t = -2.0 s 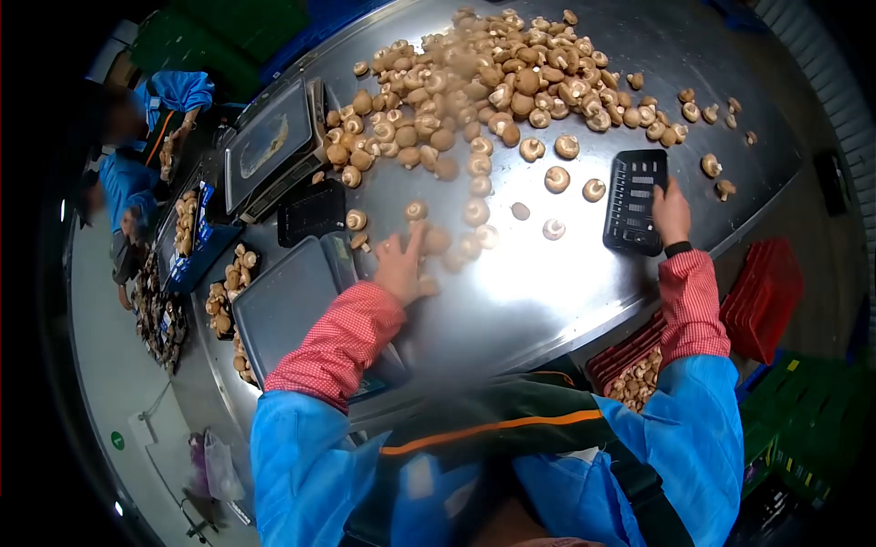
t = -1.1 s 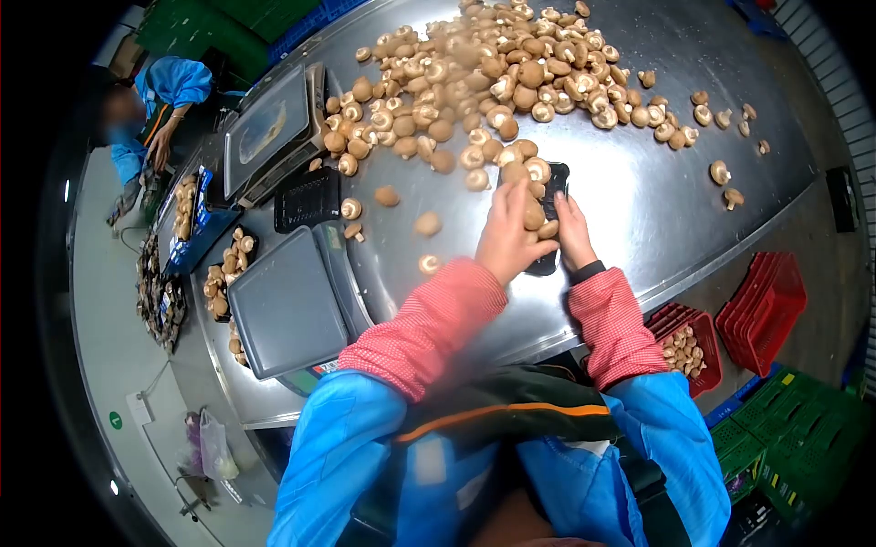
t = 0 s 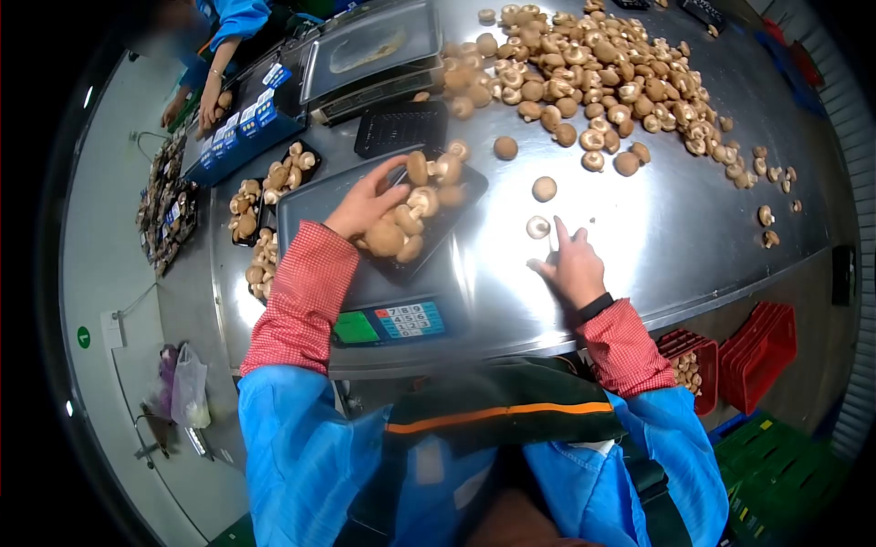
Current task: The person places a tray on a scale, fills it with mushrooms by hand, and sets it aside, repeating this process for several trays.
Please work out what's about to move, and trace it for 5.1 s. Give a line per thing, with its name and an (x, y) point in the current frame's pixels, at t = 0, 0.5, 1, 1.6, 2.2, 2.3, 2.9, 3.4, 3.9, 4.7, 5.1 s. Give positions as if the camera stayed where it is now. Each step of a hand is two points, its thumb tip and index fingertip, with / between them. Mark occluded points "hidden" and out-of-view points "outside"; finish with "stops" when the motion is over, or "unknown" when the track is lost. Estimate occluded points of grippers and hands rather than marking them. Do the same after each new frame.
black plastic tray: (418, 208) (385, 216) (385, 216) (385, 216) (377, 214) (370, 210) (261, 119) (254, 96) stops
black plastic tray: (401, 130) (401, 130) (401, 130) (401, 130) (401, 130) (401, 130) (400, 130) (399, 128) (395, 109) (669, 208) (645, 164)
mushroom with white stem: (538, 227) (461, 188) (389, 208) (403, 203) hidden hidden hidden hidden hidden hidden hidden
round brown mushroom: (545, 189) (545, 189) (545, 189) (549, 192) (386, 209) (382, 199) hidden hidden hidden hidden hidden
left hand: (409, 189)/(410, 159) (326, 178)/(331, 163) (282, 239)/(299, 229) (347, 272)/(340, 265) (335, 262)/(331, 251) (328, 258)/(324, 245) (250, 165)/(243, 156) (250, 127)/(248, 128) (308, 150)/(327, 138) (570, 153)/(540, 99) (575, 160)/(564, 94)
right hand: (534, 259)/(561, 219) (453, 203)/(456, 171) (395, 193)/(394, 170) (533, 189)/(546, 181) (390, 213)/(388, 205) (423, 175)/(421, 166) (402, 153)/(409, 143) (400, 147)/(403, 145) (413, 144)/(412, 139) (694, 204)/(698, 197) (667, 154)/(670, 147)

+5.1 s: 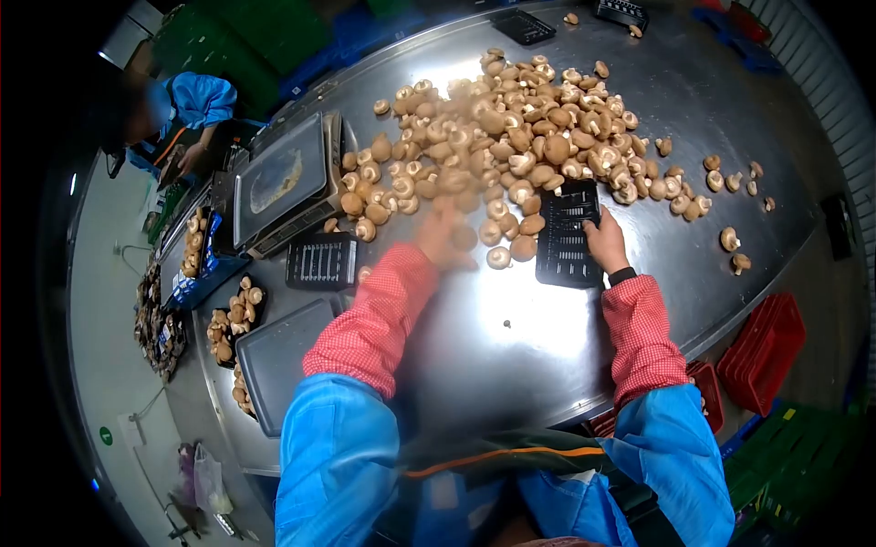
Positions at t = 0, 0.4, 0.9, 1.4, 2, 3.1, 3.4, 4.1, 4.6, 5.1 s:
black plastic tray: (568, 234) (539, 229) (536, 287) (390, 340) (297, 364) (300, 361) (300, 361) (301, 360) (273, 355) (201, 260)
left hand: (476, 266)/(452, 193) (526, 265)/(502, 204) (525, 295)/(482, 242) (355, 316)/(358, 298) (269, 344)/(271, 325) (263, 408)/(274, 406) (269, 426)/(272, 426) (297, 407)/(292, 405) (261, 395)/(257, 375) (200, 304)/(198, 295)
right hand: (586, 221)/(591, 208) (553, 206)/(554, 198) (567, 267)/(550, 261) (435, 332)/(433, 317) (443, 255)/(461, 240) (662, 416)/(660, 403) (404, 345)/(407, 327) (375, 313)/(380, 296) (325, 289)/(328, 275) (318, 292)/(321, 287)

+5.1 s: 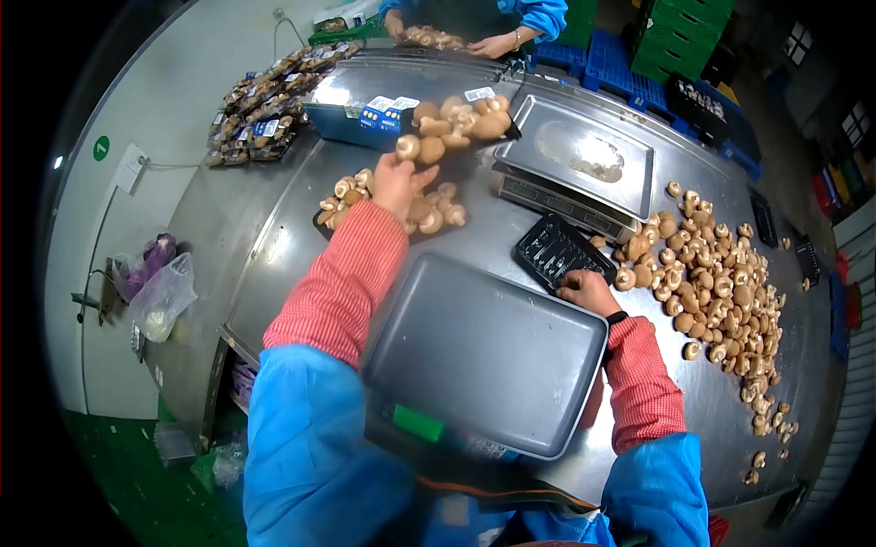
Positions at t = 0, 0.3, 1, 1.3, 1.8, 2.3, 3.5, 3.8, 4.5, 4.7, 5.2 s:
black plastic tray: (461, 127) (445, 108) (444, 104) (444, 104) (444, 104) (444, 104) (444, 104) hidden hidden hidden hidden
black plastic tray: (563, 258) (562, 258) (626, 342) (667, 440) (747, 501) (757, 431) (699, 434) (690, 450) (671, 428) (676, 428) (677, 434)
mushroom with white stem: hidden hidden hidden hidden hidden hidden (743, 391) (743, 391) (743, 391) (735, 385) (724, 501)
left hand: (411, 163)/(411, 150) (418, 138)/(414, 134) (606, 337)/(607, 303) (672, 422)/(675, 410) (723, 416)/(719, 392) (745, 403)/(747, 358) (706, 468)/(729, 454) (689, 460)/(704, 432) (674, 424)/(683, 399) (680, 424)/(688, 397) (683, 433)/(689, 408)
right hand: (561, 293)/(562, 289) (563, 290)/(563, 287) (599, 402)/(617, 392) (685, 435)/(695, 415) (761, 505)/(762, 506) (774, 426)/(777, 421) (725, 441)/(715, 428) (712, 451)/(700, 436) (745, 404)/(751, 404) (739, 382)/(751, 382) (723, 500)/(726, 496)

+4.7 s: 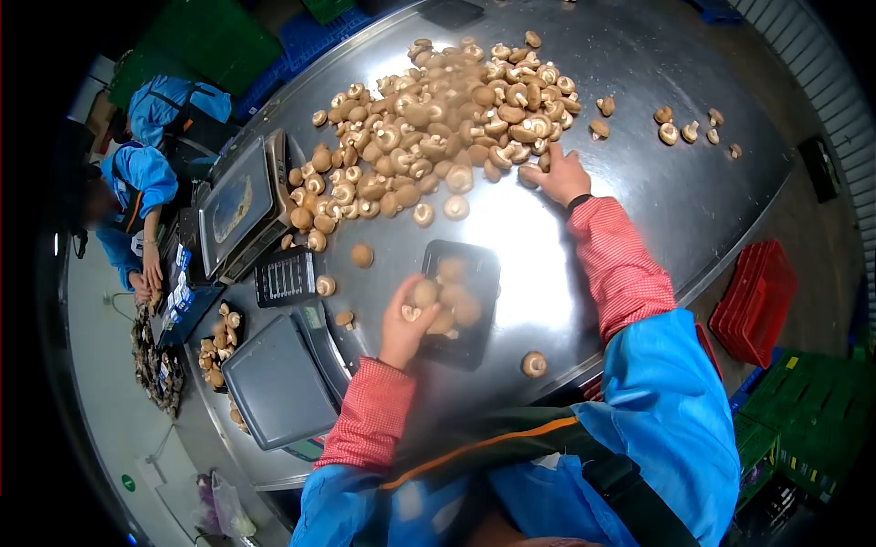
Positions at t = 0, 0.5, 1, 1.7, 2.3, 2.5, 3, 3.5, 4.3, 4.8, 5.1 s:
black plastic tray: (454, 304) (468, 305) (404, 322) (281, 370) (268, 382) (276, 370) (277, 371) (274, 380) (272, 382) (273, 383) (281, 379)
mushroom with white stem: (530, 175) (662, 297) hidden hidden hidden hidden hidden hidden hidden hidden hidden
mushroom with white stem: (534, 364) (534, 364) (534, 361) (439, 383) (270, 380) (277, 375) (277, 375) (277, 375) hidden hidden hidden
brown mushroom: (361, 254) (361, 254) (361, 254) (361, 254) (361, 254) (361, 254) (271, 333) (271, 358) hidden hidden hidden
mushroom with white stem: hidden hidden hidden hidden (366, 265) (366, 265) (366, 265) (380, 246) (250, 365) (261, 349) (272, 352)
left hand: (438, 304)/(422, 273) (452, 308)/(440, 278) (379, 327)/(364, 293) (267, 379)/(253, 355) (264, 400)/(233, 384) (290, 400)/(251, 385) (292, 408)/(249, 378) (248, 418)/(235, 407) (281, 392)/(241, 368) (278, 431)/(262, 423) (277, 422)/(272, 417)
right hand: (523, 170)/(553, 149) (659, 298)/(666, 285) (522, 373)/(543, 336) (428, 389)/(426, 369) (272, 391)/(250, 363) (274, 333)/(267, 298) (264, 354)/(261, 326) (376, 274)/(380, 244) (255, 362)/(253, 348) (258, 339)/(259, 330) (256, 323)/(256, 317)

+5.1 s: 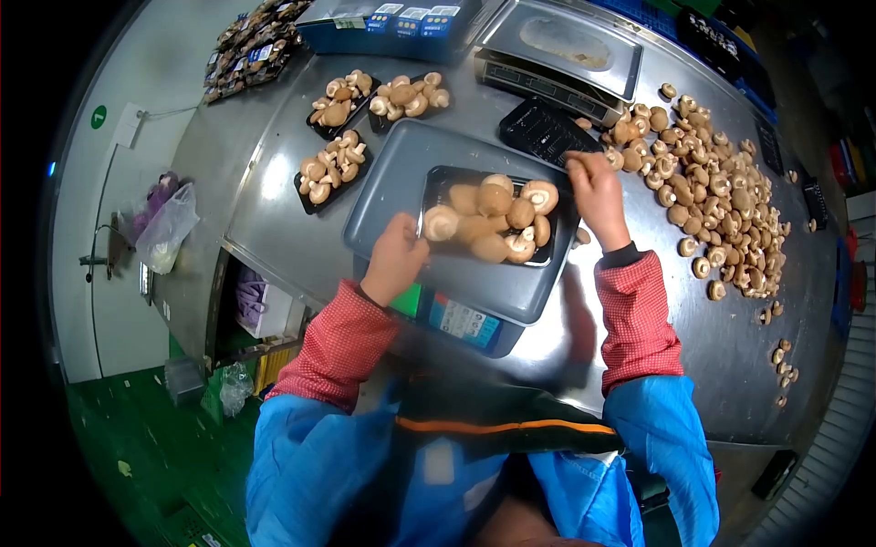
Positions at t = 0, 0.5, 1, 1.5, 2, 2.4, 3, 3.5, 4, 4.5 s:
black plastic tray: (490, 216) (470, 155) (422, 16) outside outside outside outside outside hidden hidden
black plastic tray: (546, 134) (556, 137) (547, 136) (549, 138) (576, 136) (652, 289) (635, 291) (679, 300) (715, 316) (710, 286)
left hand: (422, 242)/(419, 231) (404, 176)/(407, 157) (394, 35)/(399, 29) (443, 69)/(450, 73) (534, 138)/(543, 138) (660, 285)/(661, 258) (470, 71)/(461, 59) (652, 210)/(652, 170) (670, 225)/(678, 166) (713, 291)/(724, 242)
right hand: (573, 164)/(570, 157) (554, 171)/(565, 162) (547, 164)/(552, 163) (550, 167)/(553, 166) (607, 188)/(614, 181) (667, 288)/(676, 271) (656, 291)/(657, 280) (696, 312)/(701, 305) (734, 324)/(741, 321) (732, 289)/(737, 281)

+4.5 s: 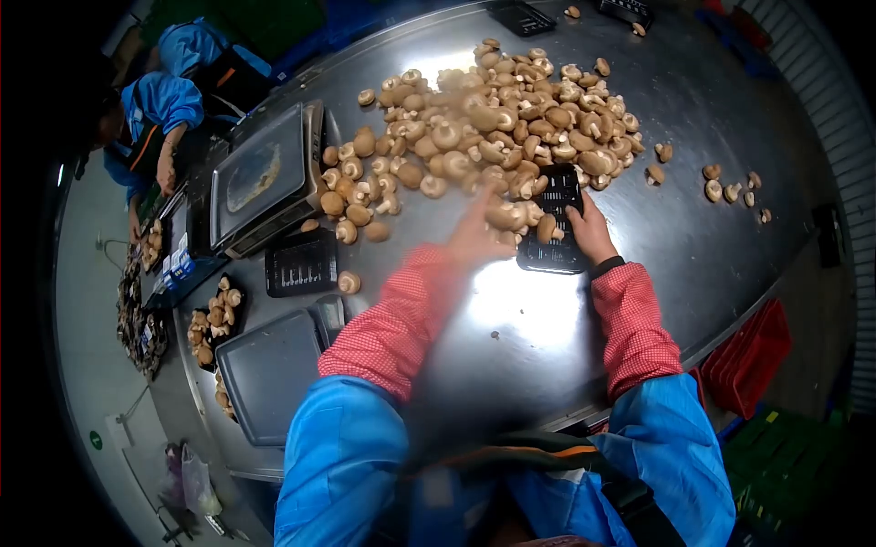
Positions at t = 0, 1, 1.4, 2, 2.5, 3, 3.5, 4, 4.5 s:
black plastic tray: (553, 219) (530, 306) (521, 352) (539, 386) (452, 380) (297, 371) (281, 369) stops
large brown mushroom: hidden (556, 283) (558, 351) (586, 416) hidden hidden hidden hidden hidden
mushroom with white stem: (349, 282) (349, 282) (349, 282) (349, 282) (349, 282) (349, 282) (346, 281) (277, 383) (275, 398)
left hand: (522, 250)/(497, 184) (513, 307)/(498, 272) (502, 355)/(506, 314) (513, 384)/(528, 357) (421, 381)/(436, 338) (266, 377)/(269, 345) (234, 360)/(234, 341) (222, 398)/(226, 387) (247, 370)/(243, 361)
right hand: (570, 205)/(573, 188) (572, 305)/(557, 290) (549, 356)/(570, 339) (588, 416)/(599, 401) (657, 408)/(652, 400) (357, 338)/(353, 306) (343, 293)/(337, 275) (286, 397)/(260, 379) (298, 381)/(303, 370)

